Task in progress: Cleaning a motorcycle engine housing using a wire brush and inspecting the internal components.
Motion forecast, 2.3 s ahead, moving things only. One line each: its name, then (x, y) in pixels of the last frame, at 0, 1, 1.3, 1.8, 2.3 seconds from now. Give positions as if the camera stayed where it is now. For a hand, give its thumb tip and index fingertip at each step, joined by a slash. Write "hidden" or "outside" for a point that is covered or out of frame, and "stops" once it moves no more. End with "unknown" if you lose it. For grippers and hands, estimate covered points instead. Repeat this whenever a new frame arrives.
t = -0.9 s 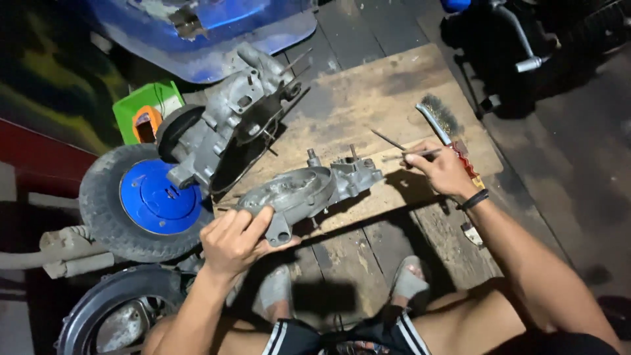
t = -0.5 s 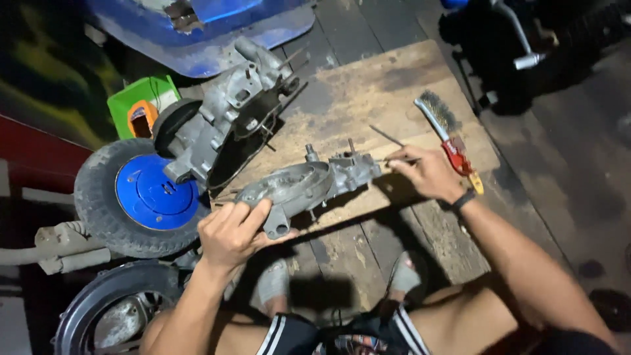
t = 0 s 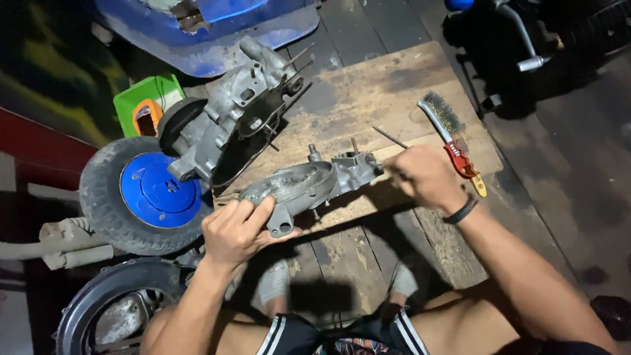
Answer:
grey metal crankcase half: (302, 188) (299, 189) (301, 194) (316, 194) (345, 200)
thin metal scraper tool: (390, 170) (412, 156) (415, 154) (429, 143) (427, 144)
left hand: (297, 227)/(270, 199) (297, 229)/(269, 202) (298, 236)/(269, 208) (306, 222)/(274, 198) (310, 259)/(270, 230)
right hand: (392, 179)/(395, 177) (409, 162)/(408, 157) (412, 158)/(411, 153) (427, 148)/(422, 142) (436, 143)/(429, 140)

